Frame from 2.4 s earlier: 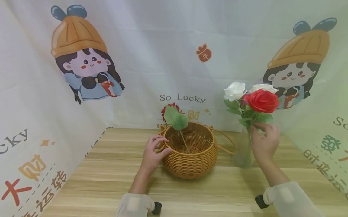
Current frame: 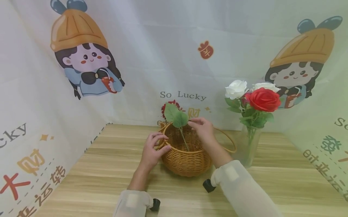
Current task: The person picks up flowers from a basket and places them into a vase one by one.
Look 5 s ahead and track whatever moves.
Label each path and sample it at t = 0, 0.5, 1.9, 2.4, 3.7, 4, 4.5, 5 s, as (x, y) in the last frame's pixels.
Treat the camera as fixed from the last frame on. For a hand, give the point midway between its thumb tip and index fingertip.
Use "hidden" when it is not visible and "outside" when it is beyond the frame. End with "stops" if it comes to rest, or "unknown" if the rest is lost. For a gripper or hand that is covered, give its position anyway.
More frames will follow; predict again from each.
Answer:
dark red sunflower with green leaves: (176, 116) (176, 116) (174, 109) (174, 102) (208, 82) (223, 78) (249, 88) (283, 91)
right hand: (184, 120) (179, 128) (178, 130) (179, 128) (195, 116) (204, 113) (219, 116) (244, 116)

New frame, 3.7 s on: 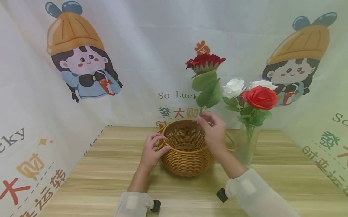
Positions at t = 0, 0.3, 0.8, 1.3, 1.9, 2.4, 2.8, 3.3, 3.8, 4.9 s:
dark red sunflower with green leaves: (205, 81) (220, 77) (246, 87) (279, 89) (315, 76) (324, 74) (310, 81) (298, 87) (296, 90) (294, 99)
right hand: (193, 116) (202, 113) (217, 115) (242, 114) (265, 103) (271, 102) (263, 105) (258, 110) (256, 114) (254, 120)

